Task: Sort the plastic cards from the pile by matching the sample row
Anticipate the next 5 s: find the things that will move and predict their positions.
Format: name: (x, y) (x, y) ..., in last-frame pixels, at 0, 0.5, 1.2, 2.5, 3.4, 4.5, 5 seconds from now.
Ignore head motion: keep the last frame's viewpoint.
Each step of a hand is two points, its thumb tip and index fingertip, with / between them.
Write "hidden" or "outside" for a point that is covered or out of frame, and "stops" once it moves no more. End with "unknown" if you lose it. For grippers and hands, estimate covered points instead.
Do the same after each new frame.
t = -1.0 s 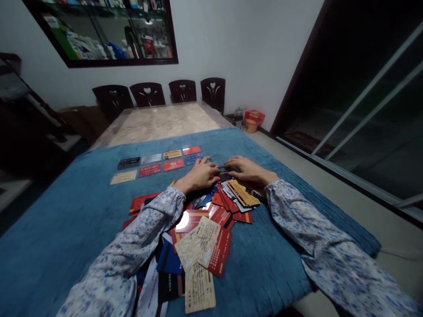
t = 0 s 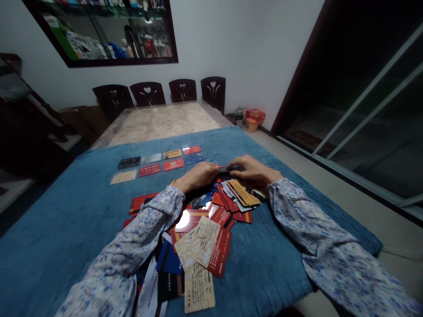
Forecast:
black card with white text: (223, 168) (223, 166) (221, 166) (219, 162) (219, 161) (205, 166) (191, 169)
left hand: (217, 173)/(218, 179) (215, 169)/(217, 175) (209, 165)/(219, 161) (207, 169)/(216, 160) (204, 167)/(216, 157) (194, 176)/(200, 163) (181, 179)/(185, 165)
right hand: (230, 173)/(225, 172) (232, 168)/(226, 170) (231, 165)/(223, 161) (229, 169)/(221, 158) (227, 166)/(222, 155) (213, 173)/(208, 162) (201, 174)/(197, 162)

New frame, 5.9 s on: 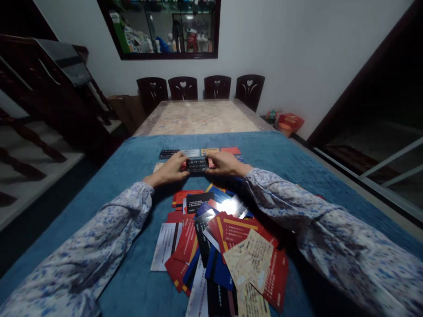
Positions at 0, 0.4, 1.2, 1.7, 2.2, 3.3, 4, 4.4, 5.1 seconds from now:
black card with white text: (197, 164) (185, 162) (170, 155) stops
left hand: (187, 173)/(191, 165) (176, 169)/(181, 159) (161, 160)/(166, 152) (161, 159)/(166, 152) (161, 160)/(167, 153) (169, 154)/(173, 150) (193, 156)/(193, 160) (207, 160)/(208, 163) (241, 172)/(241, 176)
right hand: (207, 172)/(206, 161) (194, 167)/(195, 159) (178, 159)/(179, 152) (178, 159)/(179, 154) (178, 159)/(179, 155) (182, 152)/(182, 149) (200, 156)/(199, 156) (215, 161)/(213, 160) (254, 170)/(256, 172)

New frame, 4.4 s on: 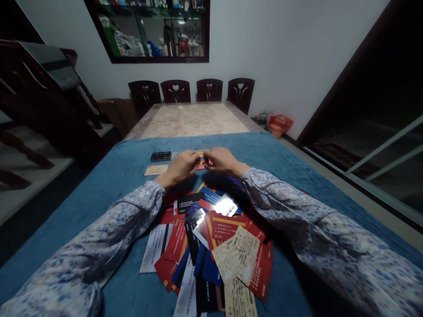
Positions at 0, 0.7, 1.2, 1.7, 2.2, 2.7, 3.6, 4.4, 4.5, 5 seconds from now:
black card with white text: hidden hidden (258, 182) (261, 181) (254, 178) (253, 176) (254, 175) (256, 168) stops
left hand: (198, 162)/(199, 165) (230, 172)/(230, 176) (241, 177)/(243, 180) (244, 186)/(258, 184) (239, 180)/(248, 178) (246, 181)/(246, 178) (247, 174)/(246, 178) (238, 172)/(250, 162) stops
right hand: (205, 163)/(204, 161) (242, 169)/(245, 172) (262, 173)/(259, 174) (264, 176)/(259, 175) (263, 177)/(258, 176) (259, 182)/(254, 178) (262, 179)/(256, 178) (262, 174)/(261, 166) (262, 174)/(261, 165) (261, 178)/(257, 164)

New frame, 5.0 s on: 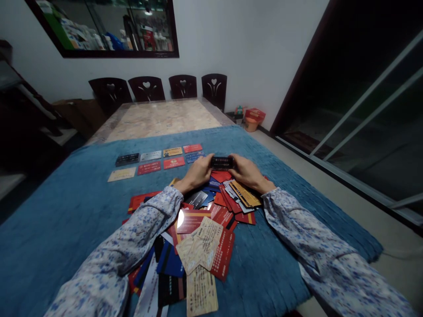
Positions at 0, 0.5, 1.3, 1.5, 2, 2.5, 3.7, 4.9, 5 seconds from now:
black card with white text: (222, 162) (221, 163) (221, 164) (221, 164) (222, 165) (221, 165) (198, 165) (146, 164) (143, 164)
left hand: (209, 169)/(216, 156) (211, 171)/(216, 158) (210, 172)/(215, 158) (211, 172)/(215, 160) (213, 173)/(215, 160) (211, 172)/(214, 165) (188, 174)/(192, 163) (137, 174)/(141, 164) (134, 174)/(138, 164)
right hand: (229, 170)/(226, 158) (228, 171)/(224, 157) (231, 171)/(225, 157) (231, 171)/(225, 159) (231, 172)/(225, 158) (230, 172)/(226, 163) (207, 172)/(204, 164) (157, 169)/(156, 162) (154, 169)/(154, 162)

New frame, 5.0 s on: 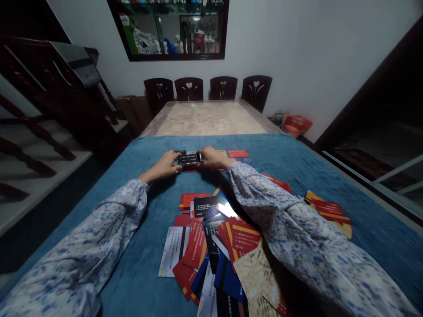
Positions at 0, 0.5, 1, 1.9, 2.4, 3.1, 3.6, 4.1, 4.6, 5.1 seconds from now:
black card with white text: (189, 159) (181, 155) (176, 154) stops
left hand: (180, 168)/(183, 158) (172, 163)/(175, 155) (169, 160)/(173, 153) (169, 161)/(173, 154) (168, 161)/(173, 152) (173, 157)/(174, 147) (187, 159)/(189, 158) (214, 165)/(215, 166) (242, 172)/(243, 172) (259, 179)/(261, 176)
right hand: (198, 166)/(198, 159) (189, 161)/(188, 154) (184, 160)/(185, 153) (185, 161)/(185, 155) (186, 162)/(184, 154) (191, 159)/(186, 147) (202, 157)/(199, 156) (228, 163)/(225, 163) (256, 173)/(252, 169) (277, 177)/(271, 173)

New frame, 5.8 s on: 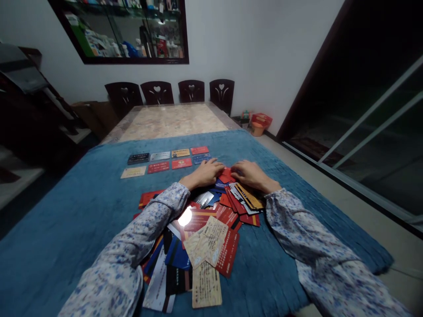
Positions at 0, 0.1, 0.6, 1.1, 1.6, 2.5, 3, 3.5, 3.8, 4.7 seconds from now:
red plastic card: (226, 173) (226, 173) (225, 171) (224, 171) (227, 170) (227, 167) (228, 164) (226, 165) (225, 166) (223, 167)
left hand: (217, 175)/(225, 171) (217, 175)/(225, 172) (219, 174)/(222, 174) (218, 176)/(217, 177) (215, 168)/(219, 172) (215, 168)/(221, 169) (216, 168)/(221, 168) (218, 165)/(224, 163) (219, 167)/(223, 166) (211, 167)/(217, 161)
right hand: (232, 174)/(230, 174) (232, 174)/(230, 174) (229, 175)/(227, 176) (228, 178)/(227, 177) (233, 173)/(230, 173) (235, 169)/(232, 170) (234, 164)/(229, 162) (230, 164)/(226, 164) (226, 166)/(223, 166) (234, 168)/(230, 162)

